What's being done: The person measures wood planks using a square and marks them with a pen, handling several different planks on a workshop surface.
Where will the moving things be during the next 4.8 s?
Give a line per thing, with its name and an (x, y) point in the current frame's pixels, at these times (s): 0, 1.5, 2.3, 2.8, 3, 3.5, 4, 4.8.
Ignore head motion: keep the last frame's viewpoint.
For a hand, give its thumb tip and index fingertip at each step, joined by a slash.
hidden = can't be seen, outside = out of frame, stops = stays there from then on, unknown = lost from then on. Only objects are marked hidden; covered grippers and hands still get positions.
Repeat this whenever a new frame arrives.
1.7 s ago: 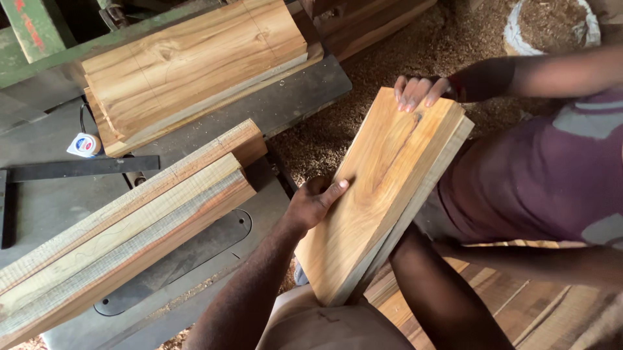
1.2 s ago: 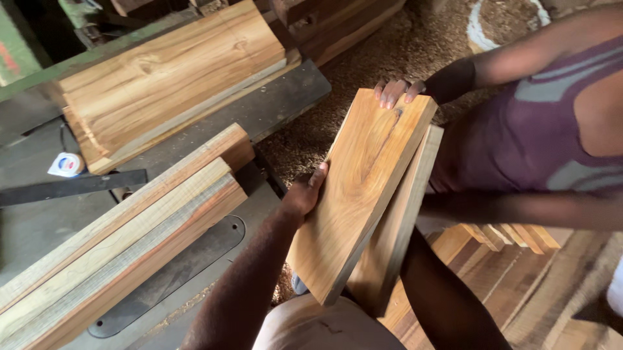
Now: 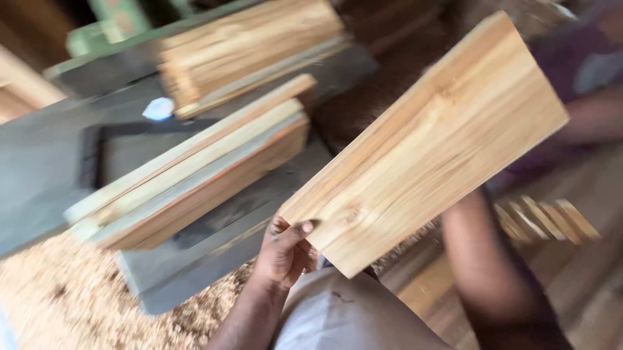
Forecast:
short wooden plank with a knot: (423, 151) (256, 252) (254, 252) (246, 239) (242, 239) (238, 245) (229, 247) (231, 255)
blue pen: hidden (356, 219) (299, 221) (285, 283) (287, 269) hidden hidden (324, 184)
left hand: (309, 224)/(309, 204) (221, 335)/(213, 315) (219, 335)/(209, 316) (206, 325)/(188, 304) (202, 327)/(183, 306) (207, 327)/(168, 315) (192, 337)/(162, 317) (191, 326)/(165, 316)
right hand: (467, 99)/(452, 99) (333, 210)/(332, 199) (280, 237)/(283, 233) (262, 287)/(255, 282) (259, 268)/(259, 266) unknown

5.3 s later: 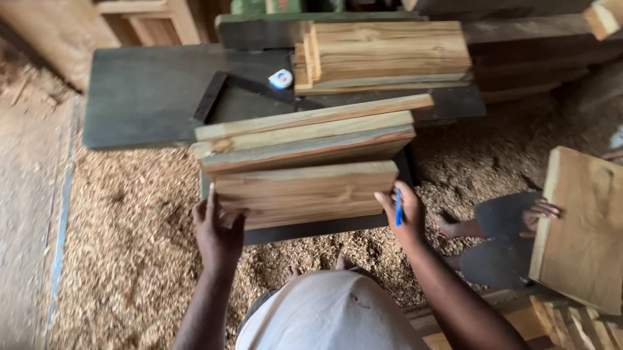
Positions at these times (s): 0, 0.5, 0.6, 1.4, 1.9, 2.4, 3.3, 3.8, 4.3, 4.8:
short wooden plank with a knot: (305, 194) (318, 175) (322, 175) (323, 177) (320, 179) (317, 176) (317, 177) (318, 176) (326, 180) (326, 180)
blue pen: (398, 207) (406, 191) (402, 190) (388, 194) (387, 195) (385, 196) (382, 198) (383, 198) (513, 278) outside
left hand: (247, 214)/(215, 183) (251, 206)/(223, 188) (256, 205)/(229, 186) (252, 208)/(236, 199) (251, 209)/(233, 200) (252, 208)/(233, 202) (248, 209)/(233, 202) (251, 208)/(233, 199) (251, 248)/(234, 236) (283, 245)/(275, 230)
right hand: (377, 196)/(388, 194) (387, 175)/(398, 176) (385, 173)/(395, 171) (372, 184)/(383, 181) (373, 184)/(382, 177) (371, 184)/(380, 181) (369, 187)/(381, 187) (371, 189)/(382, 191) (503, 247)/(488, 234) outside

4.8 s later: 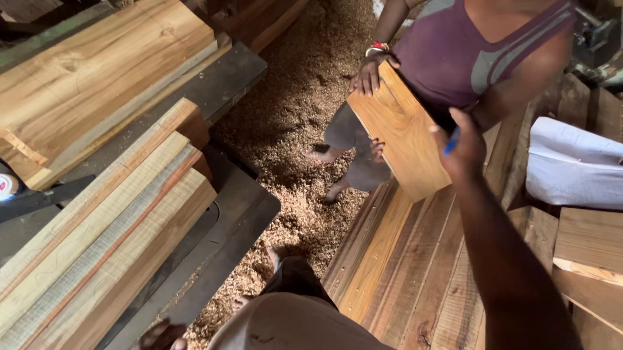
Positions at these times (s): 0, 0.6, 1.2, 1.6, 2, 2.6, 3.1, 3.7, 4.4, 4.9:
short wooden plank with curved grain and pale edge: (404, 131) (387, 153) (222, 296) (208, 327) (225, 325) (242, 334) (240, 299) (238, 298) (186, 299) (204, 292)
blue pen: (452, 142) (450, 206) (327, 253) (253, 333) (329, 225) (303, 190) (310, 288) (310, 232) (264, 222) (276, 236)
left hand: (180, 329)/(164, 321) outside/(214, 315) outside outside outside outside outside outside outside outside
right hand: (434, 125)/(453, 110) (421, 201)/(431, 177) (323, 248)/(285, 233) outside/(229, 347) (297, 244)/(292, 238) (291, 229)/(293, 228) (289, 292)/(277, 290) (282, 228)/(278, 227) (235, 231)/(235, 202) (259, 230)/(255, 214)

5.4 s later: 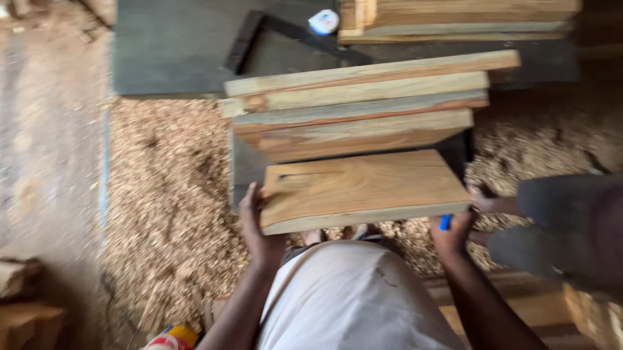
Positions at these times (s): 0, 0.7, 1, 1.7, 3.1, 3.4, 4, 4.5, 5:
short wooden plank with curved grain and pale edge: (362, 192) (364, 161) (358, 156) (372, 157) (357, 160) (372, 146) stops
blue pen: (446, 222) (448, 182) (441, 178) (449, 174) (436, 177) (466, 169) (512, 242) (530, 236) (536, 118)
black metal try square: (289, 32) (289, 32) (289, 32) (289, 32) (289, 32) (289, 32) (268, 12) outside (343, 86)
left hand: (260, 201)/(254, 187) (278, 183)/(262, 168) (276, 180)/(271, 176) (278, 181)/(270, 167) (276, 188)/(265, 182) (220, 166)/(204, 153) (238, 56)/(215, 37) (168, 36)/(172, 49) (307, 186)/(296, 163)
right hand: (436, 205)/(442, 198) (428, 163)/(442, 153) (419, 165)/(433, 153) (422, 168)/(434, 160) (414, 172)/(435, 179) (447, 165)/(450, 153) (498, 220)/(508, 216) (516, 212)/(526, 200) (507, 121)/(525, 88)

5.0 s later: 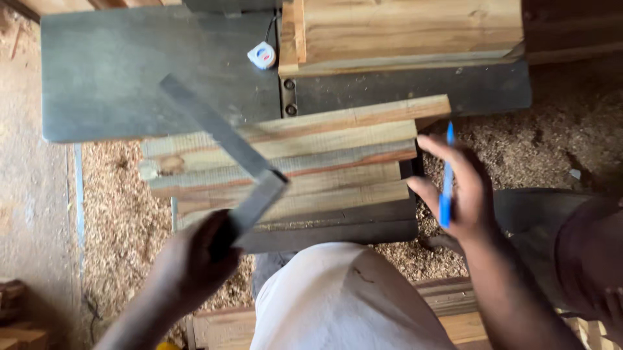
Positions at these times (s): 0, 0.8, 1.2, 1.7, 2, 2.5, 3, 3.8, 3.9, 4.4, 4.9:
blue pen: (447, 175) (506, 187) (492, 184) (484, 182) (482, 181) (481, 181) (477, 145) (367, 187) (366, 189) (365, 193) (364, 194)
black metal try square: (248, 158) (363, 159) (366, 157) (365, 156) (364, 154) (364, 152) (293, 172) (238, 178) stops
left hand: (236, 252)/(225, 226) (324, 239)/(316, 210) (324, 239)/(320, 209) (326, 238)/(319, 209) (326, 236)/(319, 208) (324, 234)/(317, 205) (321, 249)/(298, 229) (305, 217)/(295, 204) (300, 216)/(295, 204) stops
right hand: (421, 177)/(436, 142) (483, 174)/(469, 168) (467, 173)/(457, 168) (459, 172)/(450, 167) (457, 172)/(448, 167) (455, 171)/(446, 167) (453, 143)/(448, 143) (341, 196)/(335, 190) (341, 198)/(335, 192) (341, 203)/(334, 196) (336, 201)/(329, 194)

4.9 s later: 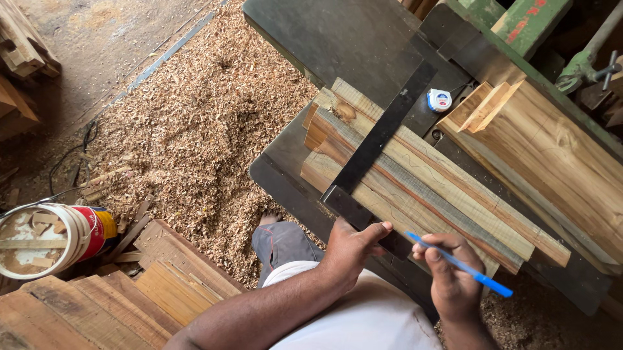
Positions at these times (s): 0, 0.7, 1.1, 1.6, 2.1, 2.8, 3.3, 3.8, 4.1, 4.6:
blue pen: (458, 264) (459, 153) (392, 160) (385, 95) (379, 98) (595, 308) (571, 342) (570, 334) (573, 323) (572, 312)
black metal try square: (363, 158) (358, 161) (353, 158) (352, 160) (352, 162) (464, 204) (476, 243) (486, 241) stops
left hand: (387, 225)/(381, 216) (379, 212)/(377, 213) (375, 208)/(377, 213) (370, 212)/(371, 220) (371, 212)/(373, 219) (421, 281)/(424, 249) (407, 267)/(421, 242) (416, 262)/(430, 239) stops
right hand: (431, 247)/(427, 238) (424, 143)/(425, 139) (366, 162)/(363, 157) (357, 119)/(364, 119) (356, 119)/(364, 118) (585, 302)/(561, 299) (549, 326)/(535, 318) (548, 317)/(533, 309) (551, 303)/(540, 295) (550, 291)/(541, 284)

